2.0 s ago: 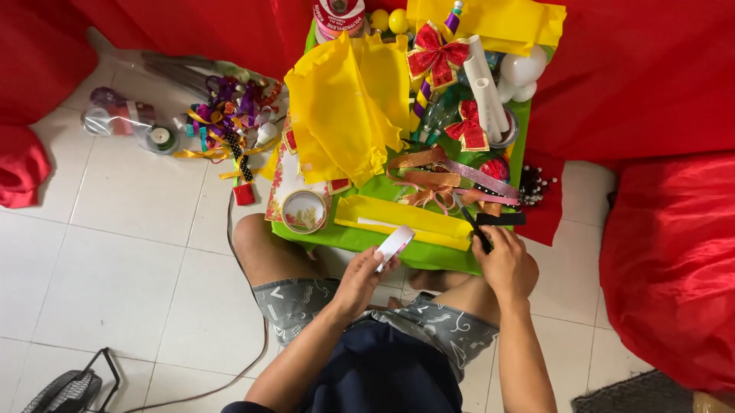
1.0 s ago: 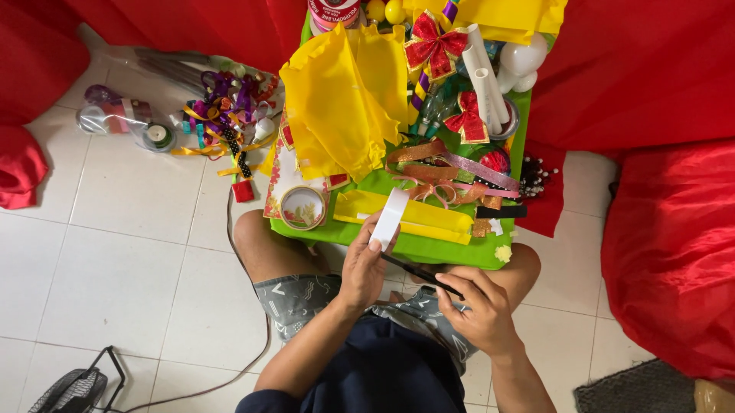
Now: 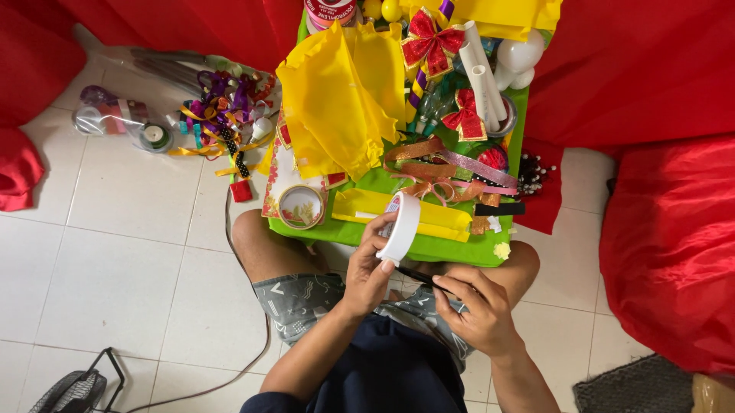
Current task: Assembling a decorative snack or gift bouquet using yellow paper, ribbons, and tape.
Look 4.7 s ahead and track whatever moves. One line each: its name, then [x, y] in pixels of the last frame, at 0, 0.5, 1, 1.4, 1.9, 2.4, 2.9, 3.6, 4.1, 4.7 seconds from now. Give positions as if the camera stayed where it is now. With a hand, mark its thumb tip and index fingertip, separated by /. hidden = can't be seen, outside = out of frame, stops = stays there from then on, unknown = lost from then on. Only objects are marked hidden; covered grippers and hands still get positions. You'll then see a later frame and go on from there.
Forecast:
white tape roll: [399, 227] [405, 227] [403, 227] [401, 227] [400, 227] [402, 227] [403, 223] [394, 214] stops
black scissors: [423, 279] [426, 279] [422, 280] [423, 276] [421, 276] [421, 278] [421, 275] [414, 267] stops
left hand: [395, 264]/[399, 260] [402, 264]/[398, 253] [396, 266]/[393, 257] [395, 265]/[391, 255] [394, 267]/[389, 256] [396, 270]/[388, 257] [394, 265]/[390, 254] [385, 256]/[382, 241] [387, 255]/[383, 241] [380, 250]/[378, 238]
right hand: [440, 289]/[438, 276] [436, 288]/[436, 274] [441, 291]/[440, 280] [439, 285]/[440, 276] [437, 287]/[438, 277] [437, 287]/[439, 278] [436, 282]/[437, 276] [421, 271]/[423, 266] [418, 270]/[420, 266] [412, 269]/[415, 264]

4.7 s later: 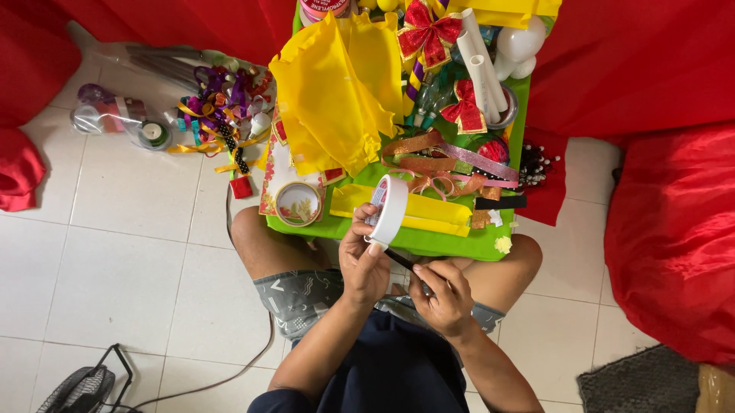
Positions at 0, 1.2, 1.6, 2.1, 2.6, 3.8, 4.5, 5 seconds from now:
white tape roll: [387, 210] [383, 206] [379, 205] [347, 198] [289, 207] [309, 210] stops
black scissors: [407, 264] [402, 258] [402, 257] [458, 238] [497, 235] [486, 235] stops
small white tape piece: hidden hidden hidden hidden hidden [341, 255] [380, 262] [433, 226]
left hand: [378, 249]/[375, 237] [374, 241]/[372, 231] [371, 237]/[368, 229] [338, 227]/[340, 216] [311, 235]/[295, 219] [345, 257]/[356, 243] [381, 261]/[389, 250] [394, 239]/[406, 234]
right hand: [410, 267]/[413, 262] [414, 264]/[409, 259] [415, 264]/[410, 258] [458, 250]/[466, 242] [496, 247]/[502, 239] [391, 273]/[393, 266] [394, 267]/[384, 264] [431, 244]/[435, 226]

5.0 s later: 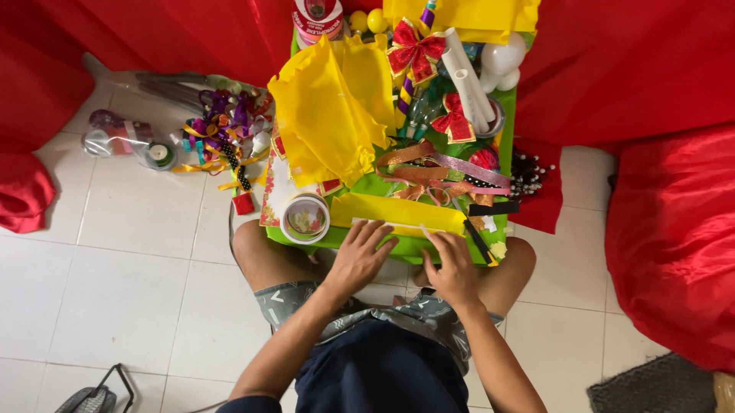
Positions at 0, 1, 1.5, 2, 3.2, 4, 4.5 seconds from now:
yellow paper strip: [397, 215] [398, 234] stops
small white tape piece: [425, 231] [404, 224] [403, 221] stops
left hand: [387, 244]/[399, 239] [383, 256]/[394, 241] [393, 261]/[389, 243] [382, 230]/[391, 223] [382, 231]/[388, 215] stops
right hand: [424, 248]/[426, 231] [411, 240]/[410, 226] [411, 228]/[408, 225] [410, 220]/[407, 223] stops

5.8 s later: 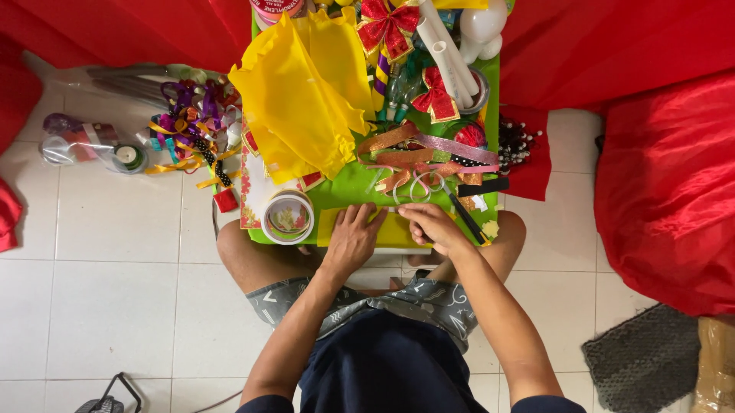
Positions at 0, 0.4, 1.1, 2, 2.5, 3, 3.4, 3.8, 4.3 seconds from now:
yellow paper strip: [388, 228] [386, 227] [388, 228] [388, 228] [395, 234] [397, 223] [404, 208] [399, 213] [390, 221]
left hand: [370, 227]/[385, 211] [370, 228]/[384, 214] [370, 232]/[382, 213] [368, 224]/[379, 204] [366, 219]/[364, 220] [367, 210]/[365, 208] [385, 213]/[386, 202] [393, 217]/[389, 213] [389, 221]/[385, 221]
right hand: [400, 211]/[399, 208] [386, 242]/[390, 242] [396, 239]/[401, 239] [408, 228]/[415, 214] [430, 226]/[427, 222] [442, 218]/[440, 212] [432, 198]/[429, 190] [408, 215]/[402, 200] [407, 222]/[403, 220]

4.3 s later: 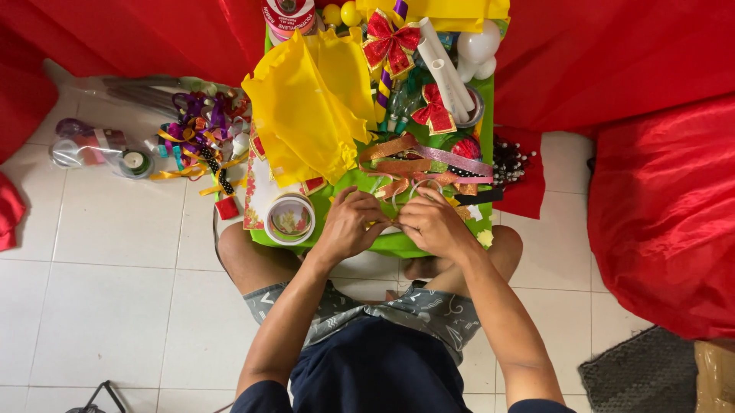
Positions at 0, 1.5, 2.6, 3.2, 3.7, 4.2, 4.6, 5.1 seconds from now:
right hand: [403, 226]/[399, 224] [386, 233]/[384, 225] stops

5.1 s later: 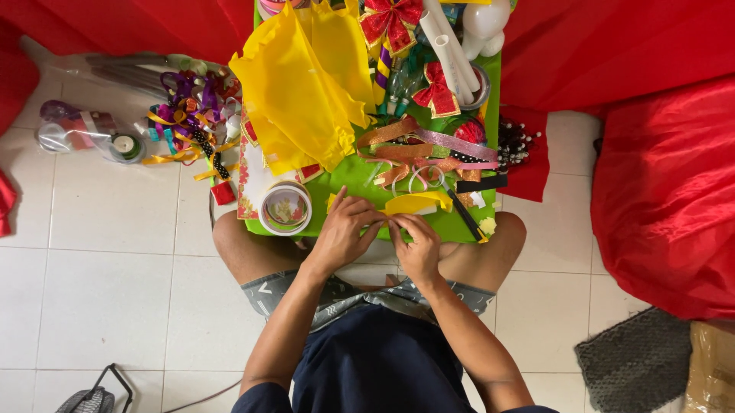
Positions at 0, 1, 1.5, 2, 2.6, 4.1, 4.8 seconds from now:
small white tape piece: hidden hidden hidden hidden hidden [388, 215] [408, 211]
right hand: [389, 220]/[385, 214] [391, 221]/[389, 217] [393, 222]/[388, 219] [393, 222]/[389, 219] [393, 222]/[390, 218] [395, 220]/[389, 214] [415, 213]/[410, 212]

